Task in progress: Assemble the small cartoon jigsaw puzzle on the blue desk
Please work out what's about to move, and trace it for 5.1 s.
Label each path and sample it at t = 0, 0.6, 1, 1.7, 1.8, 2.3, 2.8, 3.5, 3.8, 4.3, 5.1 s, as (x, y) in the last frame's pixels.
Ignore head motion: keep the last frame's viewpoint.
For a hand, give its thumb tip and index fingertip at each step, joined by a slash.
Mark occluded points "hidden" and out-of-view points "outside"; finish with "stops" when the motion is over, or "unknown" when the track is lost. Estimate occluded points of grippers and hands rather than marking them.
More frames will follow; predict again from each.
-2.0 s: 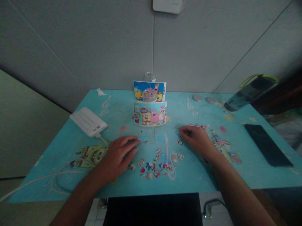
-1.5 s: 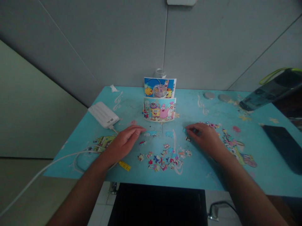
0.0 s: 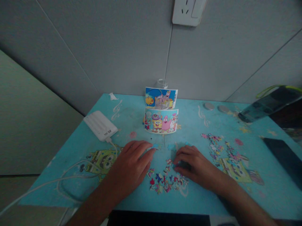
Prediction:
light blue puzzle piece: (173, 166) (180, 155) (181, 153) (182, 152) (182, 150) (179, 147) stops
left hand: (149, 158)/(156, 151) (135, 163)/(142, 153) stops
right hand: (176, 169)/(175, 165) (183, 158)/(179, 155) (183, 155)/(185, 154) (185, 155)/(184, 151) (184, 154)/(184, 151) (182, 151)/(180, 146) (181, 151)/(179, 147) (180, 153)/(177, 151) (199, 139)/(194, 136) (194, 151)/(192, 153) (183, 152)/(184, 151)

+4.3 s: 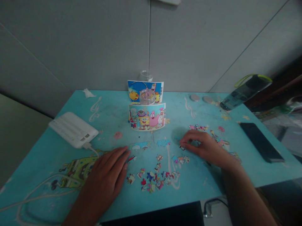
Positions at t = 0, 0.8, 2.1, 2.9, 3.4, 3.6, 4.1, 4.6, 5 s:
right hand: (183, 145)/(182, 147) (173, 147)/(174, 145) (172, 146)/(167, 144) (184, 131)/(182, 130) (188, 129)/(185, 128) (184, 132)/(181, 131) (179, 139)/(178, 140) (180, 139)/(175, 135) (179, 135)/(177, 137)

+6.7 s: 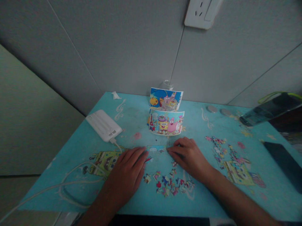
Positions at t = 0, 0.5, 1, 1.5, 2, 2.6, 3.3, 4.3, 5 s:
blue puzzle section with white cloud: (156, 148) (156, 148) (156, 148) (156, 148) (156, 148) (160, 145) (161, 144) stops
left hand: (143, 164)/(150, 154) (143, 165)/(150, 154) (143, 165)/(151, 154) (143, 165)/(151, 153) (145, 164)/(151, 152) (152, 158)/(156, 149) (148, 150)/(155, 144) (143, 164)/(150, 158) (146, 164)/(150, 159)
right hand: (170, 153)/(166, 151) (180, 152)/(177, 146) (176, 153)/(174, 149) (174, 153)/(171, 152) (191, 153)/(184, 151) (189, 151)/(185, 150) (192, 149)/(186, 147) (204, 141)/(198, 137) (207, 171)/(201, 165)

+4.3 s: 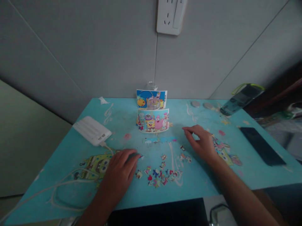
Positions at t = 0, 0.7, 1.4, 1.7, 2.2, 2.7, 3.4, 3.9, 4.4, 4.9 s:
pink and white puzzle piece: (164, 158) (164, 158) (164, 158) (164, 158) (163, 158) (163, 157) (161, 153) stops
right hand: (186, 133)/(182, 130) (192, 159)/(187, 155) (185, 150)/(184, 149) (183, 148)/(179, 148) (166, 158)/(161, 156) (165, 159)/(162, 157) (164, 154)/(161, 154) (164, 155)/(160, 154) (164, 155)/(159, 151) (166, 152)/(162, 150)

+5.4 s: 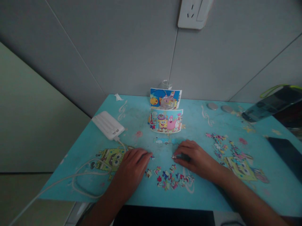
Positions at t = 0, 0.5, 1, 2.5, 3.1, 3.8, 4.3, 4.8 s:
pink and white puzzle piece: (174, 157) (194, 142) (189, 146) stops
right hand: (176, 162)/(175, 158) (198, 140)/(195, 141) (193, 145)/(190, 145) (201, 161)/(192, 156) (200, 179)/(191, 174) (198, 180)/(193, 177) (194, 182)/(191, 180) (190, 177)/(185, 176)

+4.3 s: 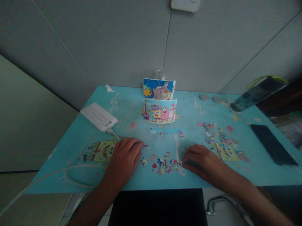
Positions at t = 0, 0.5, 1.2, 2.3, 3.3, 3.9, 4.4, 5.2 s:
red and teal puzzle piece: (146, 147) (146, 147) (147, 147) (149, 142) (149, 136) stops
right hand: (186, 166)/(184, 165) (183, 162)/(178, 161) (176, 158)/(171, 157) (151, 145)/(152, 142) (152, 139)/(149, 136) (152, 139)/(150, 138) (164, 131)/(158, 128) (177, 176)/(170, 174)

